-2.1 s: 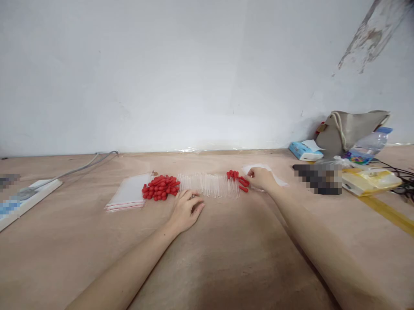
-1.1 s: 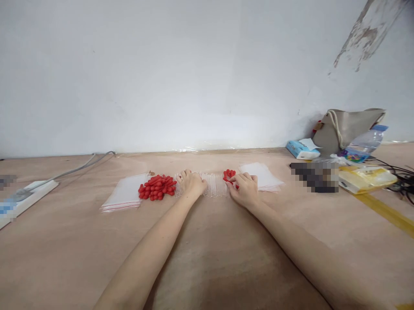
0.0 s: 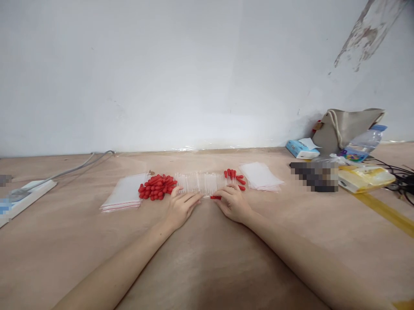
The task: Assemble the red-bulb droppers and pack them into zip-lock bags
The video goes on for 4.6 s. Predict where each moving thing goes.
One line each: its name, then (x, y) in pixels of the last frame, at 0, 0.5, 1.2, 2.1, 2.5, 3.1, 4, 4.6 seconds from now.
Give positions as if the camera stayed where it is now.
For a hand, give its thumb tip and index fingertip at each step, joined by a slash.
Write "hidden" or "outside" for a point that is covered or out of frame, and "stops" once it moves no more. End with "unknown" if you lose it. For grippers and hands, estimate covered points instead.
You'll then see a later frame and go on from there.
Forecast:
red rubber bulb: (215, 197) (216, 198) (214, 202) (212, 203) (212, 199) (237, 163) (233, 174) (233, 174)
clear glass dropper tube: (204, 197) (203, 199) (204, 202) (203, 203) (205, 200) (235, 175) (234, 185) (234, 185)
red rubber bulb: (239, 177) (239, 177) (239, 177) (239, 177) (239, 177) (239, 177) (239, 177) (234, 166)
left hand: (199, 200)/(203, 197) (198, 201)/(204, 198) (197, 203)/(205, 201) (201, 205)/(207, 202) (203, 205)/(208, 199) (203, 205)/(207, 198) (200, 178)/(194, 180) (196, 185)/(195, 187)
right hand: (218, 200)/(213, 198) (218, 200)/(212, 200) (215, 202)/(210, 202) (210, 204)/(209, 202) (211, 201)/(207, 196) (232, 164)/(234, 165) (242, 175)/(242, 178) (238, 168)/(233, 167)

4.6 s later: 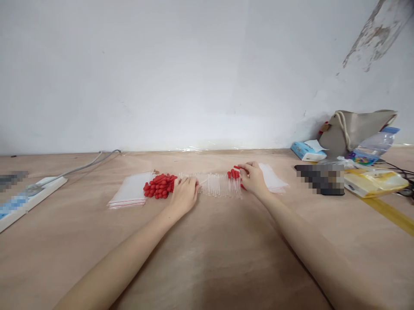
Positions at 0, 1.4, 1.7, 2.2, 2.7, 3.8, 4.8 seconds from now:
red rubber bulb: (237, 167) (217, 203) (217, 205) (217, 205) (215, 206) (242, 168) (238, 174)
clear glass dropper tube: (201, 183) (206, 203) (206, 204) (208, 205) (208, 206) (241, 178) hidden
red rubber bulb: (245, 182) (245, 182) (245, 182) (245, 182) (245, 182) (245, 182) (222, 189)
left hand: (199, 185)/(199, 187) (197, 204)/(206, 201) (197, 205)/(206, 203) (200, 208)/(209, 205) (202, 209)/(210, 205) (199, 202)/(201, 196) (193, 182)/(187, 182)
right hand: (242, 169)/(237, 167) (218, 204)/(215, 204) (218, 206)/(215, 206) (216, 207)/(214, 206) (214, 207)/(211, 205) (241, 170)/(240, 168) (223, 191)/(221, 188)

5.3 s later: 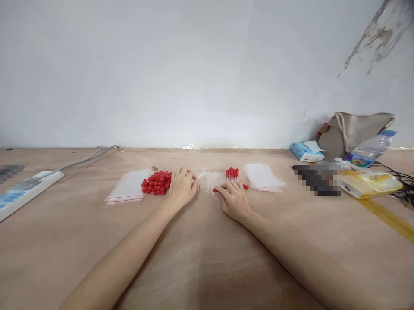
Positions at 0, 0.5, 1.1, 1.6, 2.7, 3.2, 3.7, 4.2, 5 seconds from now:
red rubber bulb: (217, 190) (215, 195) (216, 198) (215, 200) (245, 161) (238, 171) (241, 175) stops
clear glass dropper tube: (199, 177) (201, 194) (205, 197) (204, 199) (236, 175) (239, 183) (240, 186) stops
red rubber bulb: (245, 187) (245, 187) (245, 187) (245, 187) (245, 187) (245, 187) (244, 186) (243, 184) (229, 175)
left hand: (196, 179)/(195, 181) (200, 197)/(201, 197) (195, 200)/(206, 198) (197, 201)/(207, 200) (196, 194)/(197, 189) (195, 194)/(195, 191) (190, 182)/(188, 181) (210, 180)/(204, 183) (194, 192)/(196, 192)
right hand: (220, 193)/(215, 189) (217, 197)/(212, 196) (216, 200)/(212, 199) (215, 202)/(212, 200) (240, 161)/(242, 158) (239, 171)/(243, 169) (246, 187)/(247, 189) (246, 185)/(244, 185) (235, 178)/(229, 175)

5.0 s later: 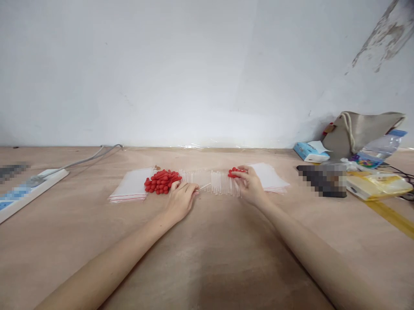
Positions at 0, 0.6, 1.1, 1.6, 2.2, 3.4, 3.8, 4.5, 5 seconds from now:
red rubber bulb: (233, 175) (217, 196) (216, 201) (217, 204) (218, 201) (224, 189) (243, 165) (246, 174) (250, 175)
clear glass dropper tube: (204, 187) (204, 195) (206, 200) (207, 203) (207, 201) (213, 195) (244, 180) (246, 186) hidden
left hand: (196, 191)/(198, 191) (196, 197)/(202, 195) (196, 201)/(206, 198) (195, 203)/(206, 201) (195, 203)/(207, 200) (207, 208)/(213, 197) (207, 207)/(211, 203) (207, 208)/(210, 209) (200, 198)/(200, 197)
right hand: (238, 178)/(232, 175) (220, 199)/(214, 196) (218, 202)/(214, 201) (218, 206)/(214, 206) (217, 203)/(214, 202) (220, 190)/(221, 182) (240, 166)/(241, 162) (243, 177)/(244, 172) (239, 180)/(241, 185)

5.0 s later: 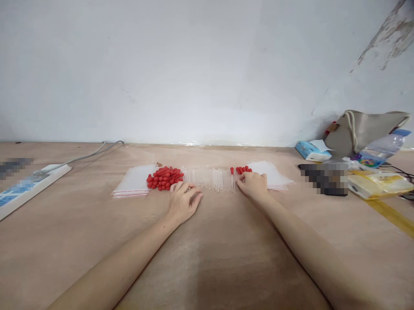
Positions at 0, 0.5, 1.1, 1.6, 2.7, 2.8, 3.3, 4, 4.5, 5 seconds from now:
clear glass dropper tube: (235, 180) (236, 172) (210, 198) (219, 190) (216, 195) (216, 196) (216, 199) (241, 176) (247, 181) hidden
red rubber bulb: hidden hidden (178, 173) (197, 181) (203, 195) (204, 196) (207, 199) (232, 168) (244, 172) hidden
left hand: (201, 194)/(202, 194) (177, 177)/(175, 175) (183, 172)/(184, 175) (197, 181)/(200, 179) (207, 196)/(209, 196) (207, 197)/(209, 198) (210, 200)/(212, 201) (202, 197)/(205, 187) (205, 200)/(208, 199) (195, 189)/(194, 189)
right hand: (240, 178)/(242, 182) (239, 173)/(241, 179) (220, 201)/(212, 198) (225, 195)/(220, 192) (221, 197)/(215, 195) (221, 197)/(215, 195) (220, 199)/(219, 202) (240, 178)/(238, 177) (247, 178)/(246, 179) (239, 183)/(241, 186)

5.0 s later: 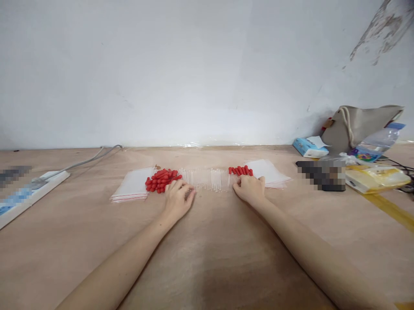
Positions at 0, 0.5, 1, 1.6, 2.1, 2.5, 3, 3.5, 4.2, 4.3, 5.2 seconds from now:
clear glass dropper tube: (233, 183) (235, 173) (230, 175) (221, 191) (216, 196) (217, 198) (215, 200) (225, 188) (239, 178) (238, 178) hidden
red rubber bulb: hidden hidden (175, 174) (203, 195) (202, 197) (204, 199) (204, 201) (212, 184) (235, 169) stops
left hand: (194, 190)/(194, 191) (182, 181)/(180, 182) (177, 175)/(178, 176) (207, 198)/(200, 199) (206, 198)/(210, 195) (209, 201)/(210, 202) (209, 202)/(211, 204) (205, 199)/(206, 186) (206, 202)/(209, 195) (206, 202)/(209, 195) (183, 176)/(182, 176)
right hand: (238, 183)/(240, 186) (239, 178)/(241, 181) (234, 182)/(233, 177) (226, 194)/(224, 194) (223, 197)/(219, 199) (222, 197)/(218, 198) (220, 199)/(217, 201) (229, 188)/(228, 191) (237, 175)/(239, 177) (236, 176)/(237, 179) (236, 177)/(233, 177)

